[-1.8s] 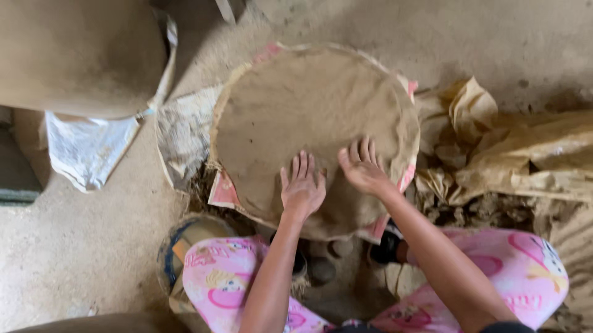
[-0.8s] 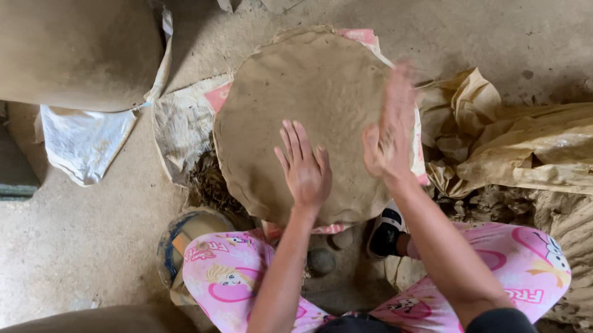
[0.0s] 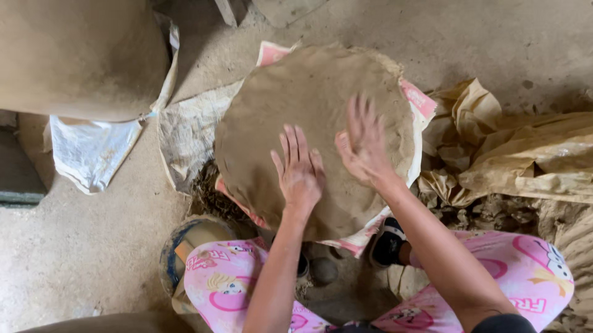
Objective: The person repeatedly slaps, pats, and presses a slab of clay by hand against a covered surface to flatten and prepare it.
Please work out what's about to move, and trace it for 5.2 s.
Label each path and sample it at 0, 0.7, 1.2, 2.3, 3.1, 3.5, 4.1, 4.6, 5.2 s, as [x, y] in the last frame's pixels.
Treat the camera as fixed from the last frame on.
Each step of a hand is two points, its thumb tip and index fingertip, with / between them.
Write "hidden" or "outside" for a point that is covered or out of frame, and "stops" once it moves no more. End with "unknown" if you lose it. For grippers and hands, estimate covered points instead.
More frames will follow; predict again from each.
left hand: [315, 162]/[296, 141] [323, 177]/[309, 154] [317, 170]/[303, 150] [317, 170]/[297, 148] [325, 174]/[308, 151] [323, 178]/[308, 156] [317, 167]/[297, 144] [318, 175]/[301, 154] [311, 173]/[290, 152]
right hand: [333, 149]/[355, 116] [333, 159]/[347, 131] [335, 159]/[346, 137] [331, 151]/[354, 119] [332, 161]/[353, 129] [334, 161]/[356, 134] [339, 159]/[364, 126] [335, 164]/[348, 140] [328, 169]/[348, 140]

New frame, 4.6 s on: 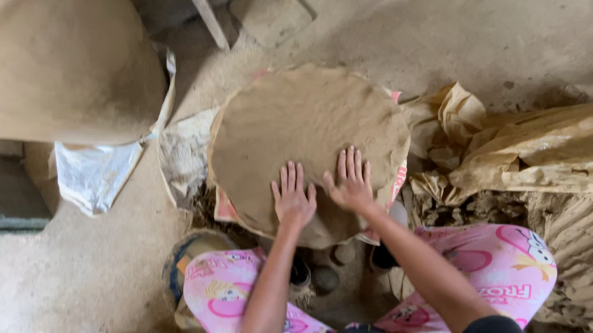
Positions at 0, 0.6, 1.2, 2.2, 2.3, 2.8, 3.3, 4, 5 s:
round clay slab on sack-covered turntable: [309, 155] [307, 153] [314, 148] [310, 147] [310, 145] [314, 146] [312, 142] [315, 147] [312, 153]
left hand: [314, 183]/[297, 164] [308, 182]/[287, 162] [238, 211]/[230, 205] [233, 204]/[225, 193] [233, 205]/[226, 197] [241, 210]/[232, 208] [241, 205]/[238, 207] [242, 207]/[234, 204] [232, 201]/[227, 197]
right hand: [329, 171]/[340, 147] [322, 176]/[340, 147] [409, 129]/[393, 134] [370, 206]/[368, 215] [398, 140]/[400, 146] [408, 149]/[391, 146] [346, 230]/[341, 241] [407, 132]/[385, 133] [431, 126]/[434, 130]

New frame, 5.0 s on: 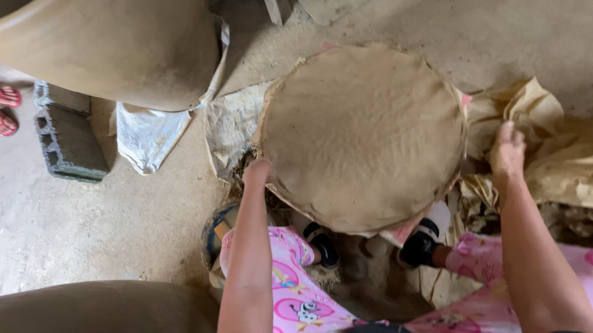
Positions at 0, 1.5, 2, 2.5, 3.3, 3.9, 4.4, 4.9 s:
round clay slab on sack-covered turntable: [362, 137] [371, 141] [367, 135] [369, 133] [370, 133] [365, 128] [367, 134] [374, 128]
left hand: [274, 173]/[270, 169] [278, 179]/[273, 177] [281, 180]/[277, 180] [280, 178]/[279, 180] [284, 183]/[276, 180] [286, 181]/[284, 182] stops
right hand: [511, 125]/[513, 130] [500, 115]/[487, 121] [453, 195]/[432, 182] [434, 206]/[425, 200] [462, 179]/[438, 167] [478, 144]/[457, 145] [476, 137]/[450, 132] [402, 216]/[380, 230]

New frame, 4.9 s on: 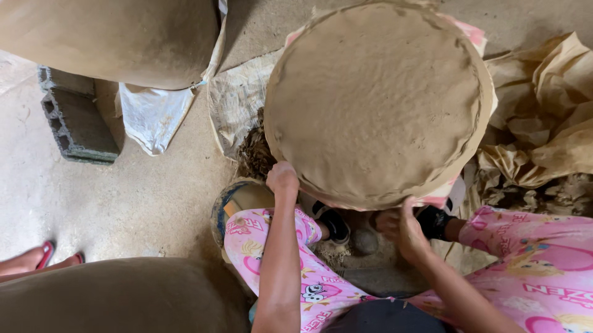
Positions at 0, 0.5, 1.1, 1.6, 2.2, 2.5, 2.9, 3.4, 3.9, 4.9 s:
round clay slab on sack-covered turntable: [378, 105] [375, 110] [374, 104] [371, 106] [361, 120] [369, 118] [356, 124] [360, 116] [355, 108] [359, 112]
left hand: [285, 168]/[285, 170] [284, 167]/[284, 169] [288, 166]/[285, 167] [292, 165]/[291, 165] [347, 240]/[368, 189] [387, 212]/[410, 206] [360, 150]/[345, 122] [324, 132]/[301, 110] [246, 164]/[230, 151] [337, 148]/[327, 122]
right hand: [409, 198]/[386, 213] [504, 94]/[470, 94] [394, 203]/[384, 202] [382, 212]/[371, 222] [401, 209]/[380, 190] [432, 190]/[415, 208] [464, 149]/[472, 125] [380, 159]/[389, 115] [294, 166]/[305, 124] [457, 39]/[455, 27]

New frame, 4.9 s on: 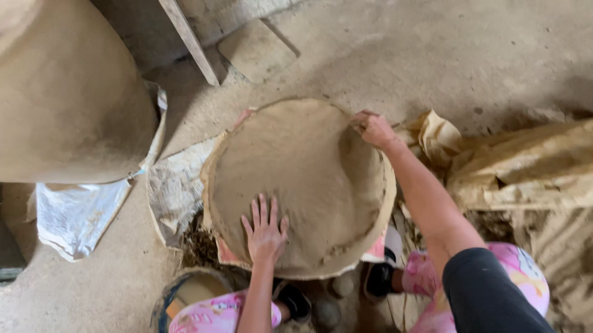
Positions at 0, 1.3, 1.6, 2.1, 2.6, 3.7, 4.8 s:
round clay slab on sack-covered turntable: [298, 186] [301, 192] [299, 193] [304, 194] [296, 188] [300, 198] [299, 197]
left hand: [286, 219]/[273, 197] [306, 213]/[280, 201] [303, 218]/[287, 199] [300, 217]/[287, 198] [301, 214]/[285, 198] [284, 220]/[270, 201] [279, 211]/[269, 189]
right hand: [357, 128]/[353, 120] [373, 208]/[377, 205] [367, 222]/[368, 216] [375, 147]/[375, 136] [375, 186]/[376, 184] [385, 191]/[390, 183] [394, 180]/[393, 175]

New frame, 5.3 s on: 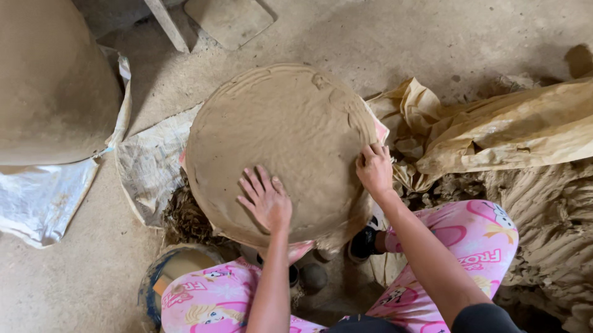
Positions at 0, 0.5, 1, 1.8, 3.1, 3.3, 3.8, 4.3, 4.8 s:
left hand: [275, 179]/[257, 166] [301, 175]/[275, 172] [272, 162]/[254, 144] [257, 172]/[241, 154] [261, 180]/[242, 164] [263, 178]/[241, 166] [262, 184]/[249, 166] [273, 180]/[256, 167] [250, 168]/[229, 154]
right hand: [362, 155]/[363, 153] [361, 182]/[362, 180] [380, 181]/[394, 151] [354, 146]/[360, 141] [374, 153]/[377, 150] [375, 152]/[378, 149] [353, 127]/[354, 123] [359, 173]/[361, 173] [357, 173]/[376, 145]

